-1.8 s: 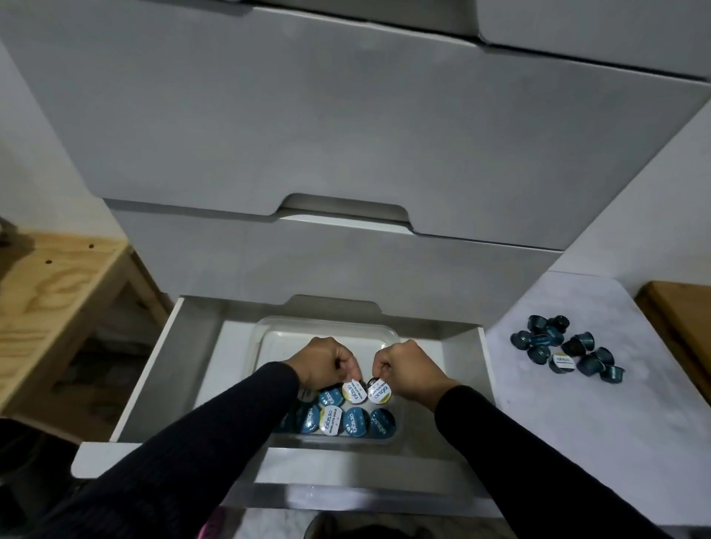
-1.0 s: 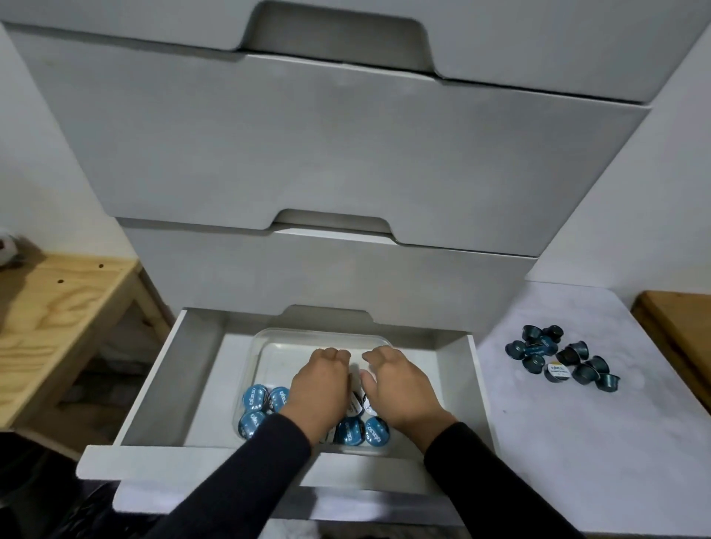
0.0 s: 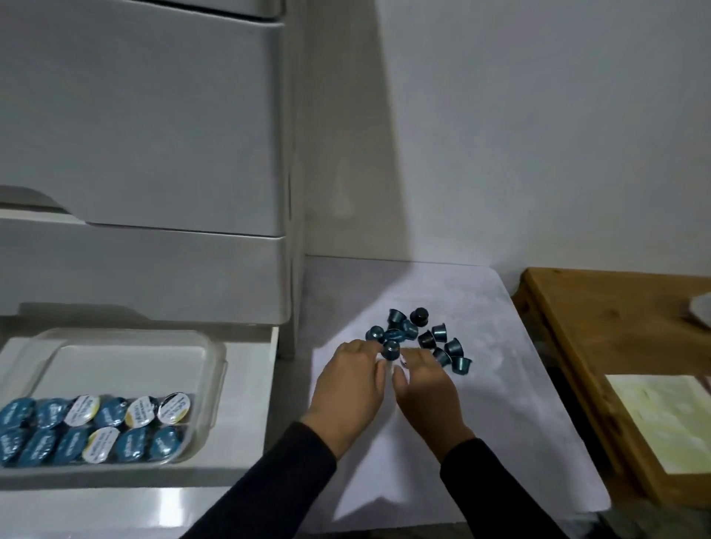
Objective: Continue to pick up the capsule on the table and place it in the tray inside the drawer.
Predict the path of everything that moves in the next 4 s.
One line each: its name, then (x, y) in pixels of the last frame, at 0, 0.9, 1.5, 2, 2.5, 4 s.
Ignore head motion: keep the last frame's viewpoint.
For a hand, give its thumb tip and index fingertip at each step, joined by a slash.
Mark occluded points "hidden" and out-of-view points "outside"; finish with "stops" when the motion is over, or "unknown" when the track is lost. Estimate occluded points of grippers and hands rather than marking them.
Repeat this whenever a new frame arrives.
teal coffee capsule: (390, 350) (394, 352) (377, 358) (384, 357) (382, 334) (85, 375)
white-lidded coffee capsule: (400, 360) (410, 362) (410, 362) (404, 366) (407, 336) (112, 378)
left hand: (381, 352)/(385, 339) (394, 360)/(404, 353) (369, 353)/(371, 347) (376, 358)/(388, 351) (370, 333)/(383, 323) (68, 362)/(92, 361)
right hand: (403, 369)/(401, 362) (412, 372)/(409, 362) (415, 363)/(410, 361) (417, 365)/(410, 361) (422, 332)/(413, 328) (112, 374)/(113, 366)

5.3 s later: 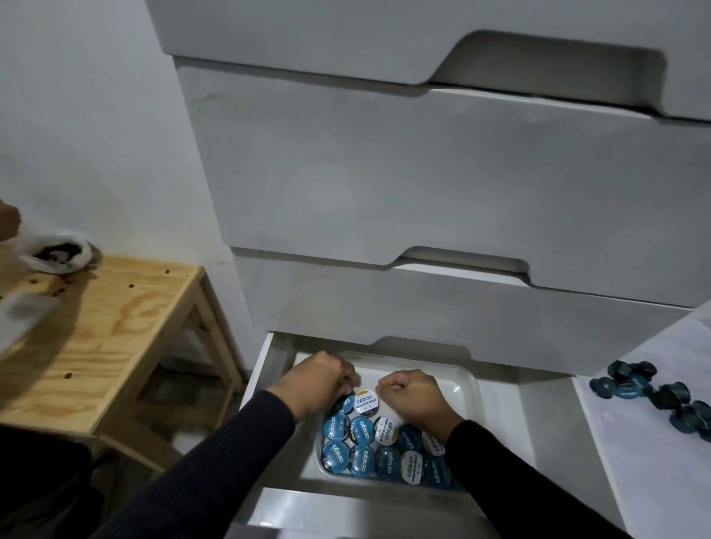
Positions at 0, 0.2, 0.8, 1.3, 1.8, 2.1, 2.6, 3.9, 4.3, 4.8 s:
teal coffee capsule: (685, 420) (685, 420) (685, 420) (685, 420) (685, 420) (693, 423) (681, 431) (518, 405) (405, 394) (388, 402)
teal coffee capsule: outside outside outside outside outside outside (707, 439) (570, 417) (432, 401) (413, 407)
left hand: (350, 383)/(358, 377) (353, 381)/(354, 365) (452, 430)/(437, 379) outside outside outside (698, 439)/(696, 430) (522, 405)/(545, 394) (400, 379)/(414, 381) (378, 388)/(397, 396)
right hand: (379, 385)/(375, 389) (379, 383)/(382, 369) (467, 424)/(464, 392) outside outside outside outside (594, 418)/(597, 411) (442, 396)/(438, 395) (429, 404)/(419, 400)

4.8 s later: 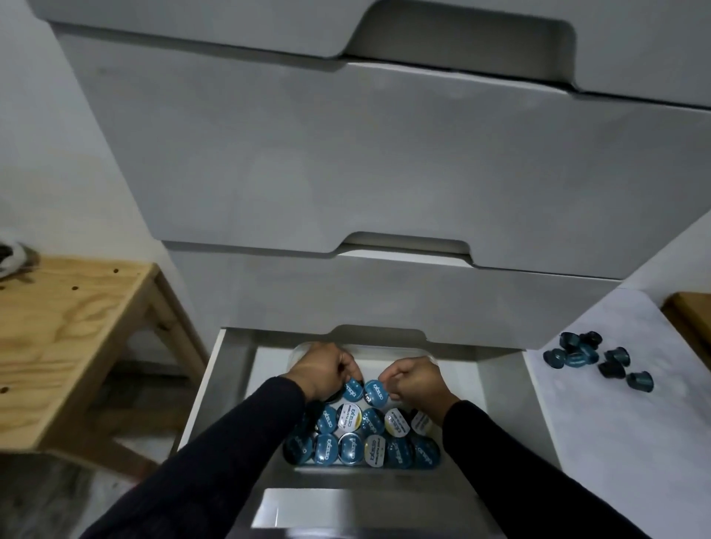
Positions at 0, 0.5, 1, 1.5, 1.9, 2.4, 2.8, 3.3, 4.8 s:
teal coffee capsule: (640, 381) (640, 381) (640, 381) (640, 381) (640, 381) (640, 381) (640, 381) (616, 376) (412, 387)
white-lidded coffee capsule: (611, 370) (611, 370) (611, 370) (611, 370) (611, 370) (611, 370) (620, 377) (632, 386) (446, 396)
left hand: (341, 376)/(359, 383) (335, 380)/(352, 383) (352, 382)/(350, 358) (441, 414)/(424, 366) (661, 442)/(638, 407) (670, 388)/(656, 373) (641, 371)/(638, 370) (620, 377)/(627, 369) (400, 375)/(422, 380)
right hand: (391, 388)/(380, 385) (384, 391)/(380, 389) (372, 383)/(376, 363) (467, 401)/(463, 371) (664, 428)/(647, 411) (700, 414)/(682, 397) (667, 379)/(646, 368) (648, 384)/(647, 386) (460, 388)/(454, 391)

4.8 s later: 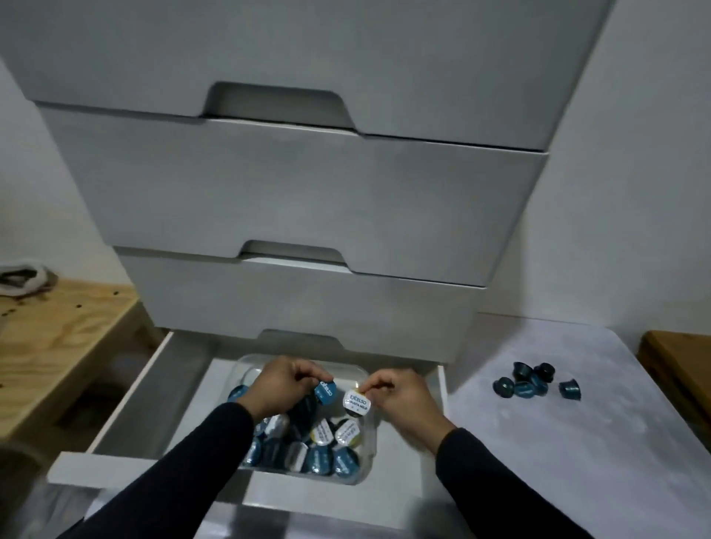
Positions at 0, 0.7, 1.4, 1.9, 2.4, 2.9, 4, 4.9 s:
teal coffee capsule: (324, 391) (325, 397) (327, 408) stops
white-lidded coffee capsule: (503, 387) (503, 387) (503, 387) (503, 387) (503, 387) (503, 387) (485, 397) (509, 390)
teal coffee capsule: (524, 389) (524, 389) (524, 389) (524, 389) (524, 389) (524, 389) (521, 395) (551, 393)
left hand: (315, 380)/(331, 383) (315, 384)/(329, 388) (320, 383)/(327, 379) (369, 411)/(358, 364) (544, 425)/(530, 397) (520, 392)/(535, 396) (492, 376)/(497, 373) (518, 383)/(535, 374)
right hand: (366, 394)/(359, 395) (350, 389)/(342, 395) (342, 391)/(340, 380) (373, 419)/(377, 401) (563, 435)/(558, 408) (550, 407)/(538, 390) (534, 388)/(526, 388) (566, 398)/(564, 388)

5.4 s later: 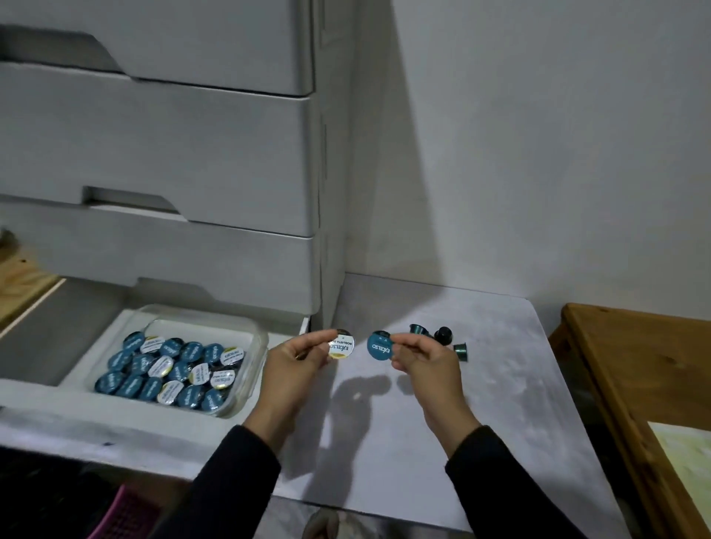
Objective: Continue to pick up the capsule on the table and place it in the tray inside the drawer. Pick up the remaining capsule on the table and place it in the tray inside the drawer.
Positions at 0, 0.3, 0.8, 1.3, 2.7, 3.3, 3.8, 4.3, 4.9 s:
white-lidded coffee capsule: (340, 345) (220, 331) (172, 321) (184, 331) (158, 329) (154, 326) stops
teal coffee capsule: (380, 346) (283, 351) (187, 331) (196, 329) (166, 329) stops
left hand: (327, 346)/(338, 331) (202, 333)/(210, 319) (154, 314)/(158, 309) (162, 314)/(175, 317) (151, 326)/(163, 318) (133, 319)/(147, 308) (112, 329)/(122, 309) (296, 371)/(299, 347) (402, 357)/(401, 345)
right hand: (394, 348)/(390, 337) (298, 349)/(289, 341) (194, 329)/(182, 323) (207, 326)/(190, 323) (167, 326)/(160, 322) (142, 323)/(163, 313) (135, 328)/(158, 313) (314, 379)/(330, 368) (459, 392)/(463, 393)

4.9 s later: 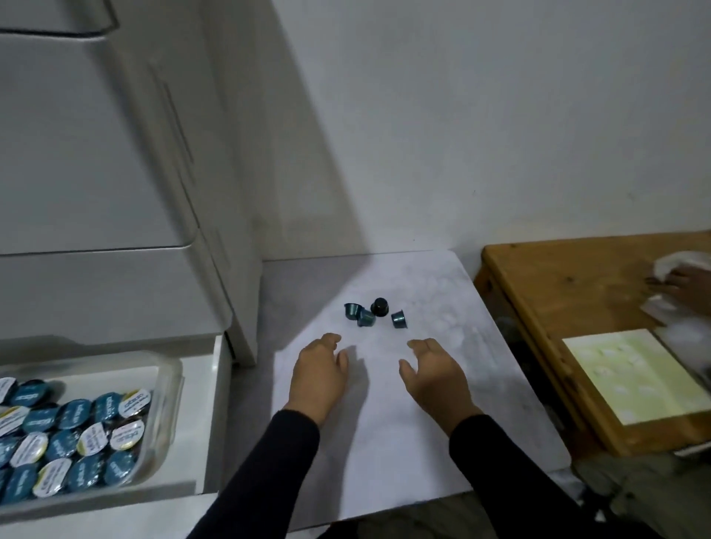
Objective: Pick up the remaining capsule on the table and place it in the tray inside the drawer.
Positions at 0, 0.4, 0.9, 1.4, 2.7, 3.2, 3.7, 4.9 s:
white-lidded coffee capsule: (352, 311) (353, 309) (351, 311) (348, 314) (35, 394) (50, 385) (51, 386) outside
teal coffee capsule: (399, 319) (398, 316) (392, 322) (391, 334) (63, 399) (56, 382) (48, 386) outside
left hand: (341, 349)/(337, 334) (354, 310)/(359, 292) (350, 317)/(357, 302) (343, 316)/(348, 306) (20, 396)/(25, 382) (38, 373)/(53, 369) (39, 377)/(56, 375) (56, 407)/(52, 355)
right hand: (404, 369)/(409, 366) (398, 317)/(407, 309) (389, 329)/(389, 317) (401, 338)/(392, 330) (97, 393)/(76, 388) (97, 379)/(70, 378) (92, 371)/(65, 379) (91, 399)/(131, 367)

